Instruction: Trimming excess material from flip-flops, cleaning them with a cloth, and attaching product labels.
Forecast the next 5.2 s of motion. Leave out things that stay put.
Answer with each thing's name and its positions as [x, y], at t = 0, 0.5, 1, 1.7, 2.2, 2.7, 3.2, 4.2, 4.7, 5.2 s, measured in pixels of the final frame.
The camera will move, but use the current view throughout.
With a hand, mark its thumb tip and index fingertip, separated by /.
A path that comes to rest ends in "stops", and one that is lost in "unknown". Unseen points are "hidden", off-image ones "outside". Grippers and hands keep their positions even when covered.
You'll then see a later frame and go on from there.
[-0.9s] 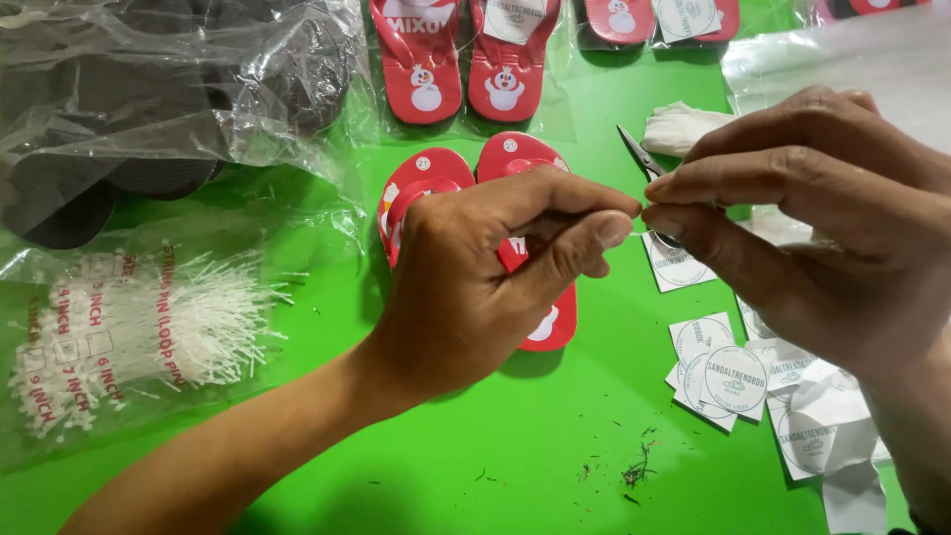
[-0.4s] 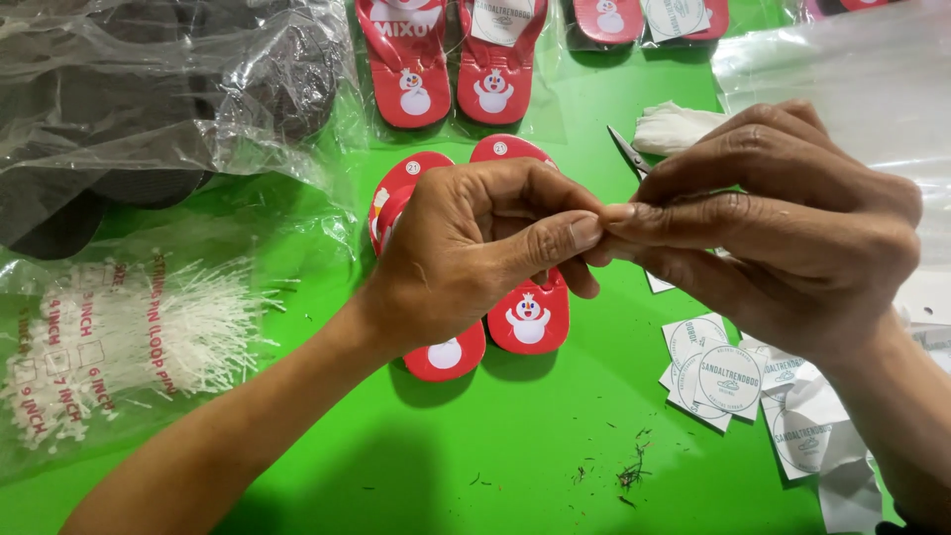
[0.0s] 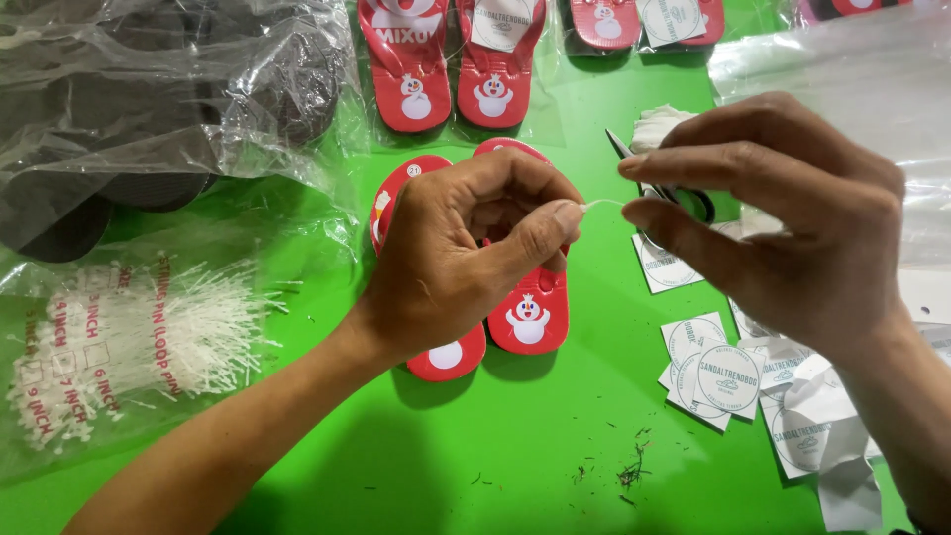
black-handled scissors: [646, 183] [643, 182] [670, 167] [705, 193] [688, 208] [681, 219] [635, 282] [599, 310] stops
white plastic loop pin: [602, 202] [591, 180] [583, 227] [615, 309] [618, 320] [624, 324] [575, 257] [608, 223] [586, 246] [578, 243]
left hand: [572, 216]/[573, 222] [543, 209]/[542, 213] [528, 195]/[524, 207] [544, 331]/[544, 347] [550, 336]/[545, 362] [547, 352]/[549, 378] [539, 283]/[541, 278] [514, 276]/[518, 269] [515, 287]/[522, 279] [526, 287]/[526, 275]
right hand: [622, 208]/[636, 170] [672, 241]/[665, 184] [686, 217]/[675, 155] [701, 242]/[702, 166] [686, 268]/[684, 177] [678, 276]/[679, 181] [625, 333]/[663, 255] [608, 374]/[631, 302] [608, 375]/[624, 308] [600, 363]/[627, 303]

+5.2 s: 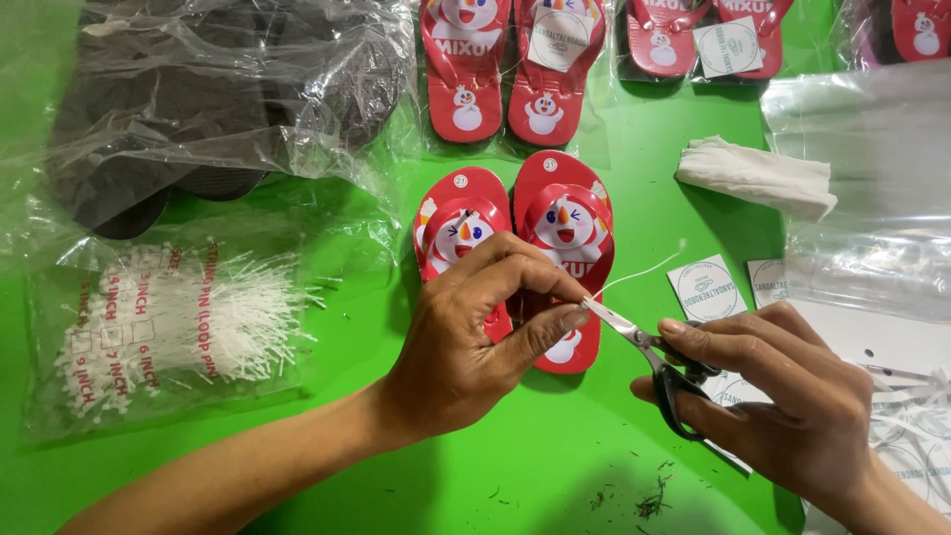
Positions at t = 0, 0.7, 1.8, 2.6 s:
white plastic loop pin: [636, 273] [632, 300] [645, 317] [628, 252]
right hand: [636, 392]/[671, 335] [631, 392]/[661, 335] [641, 394]/[665, 337] [625, 410]/[653, 340]

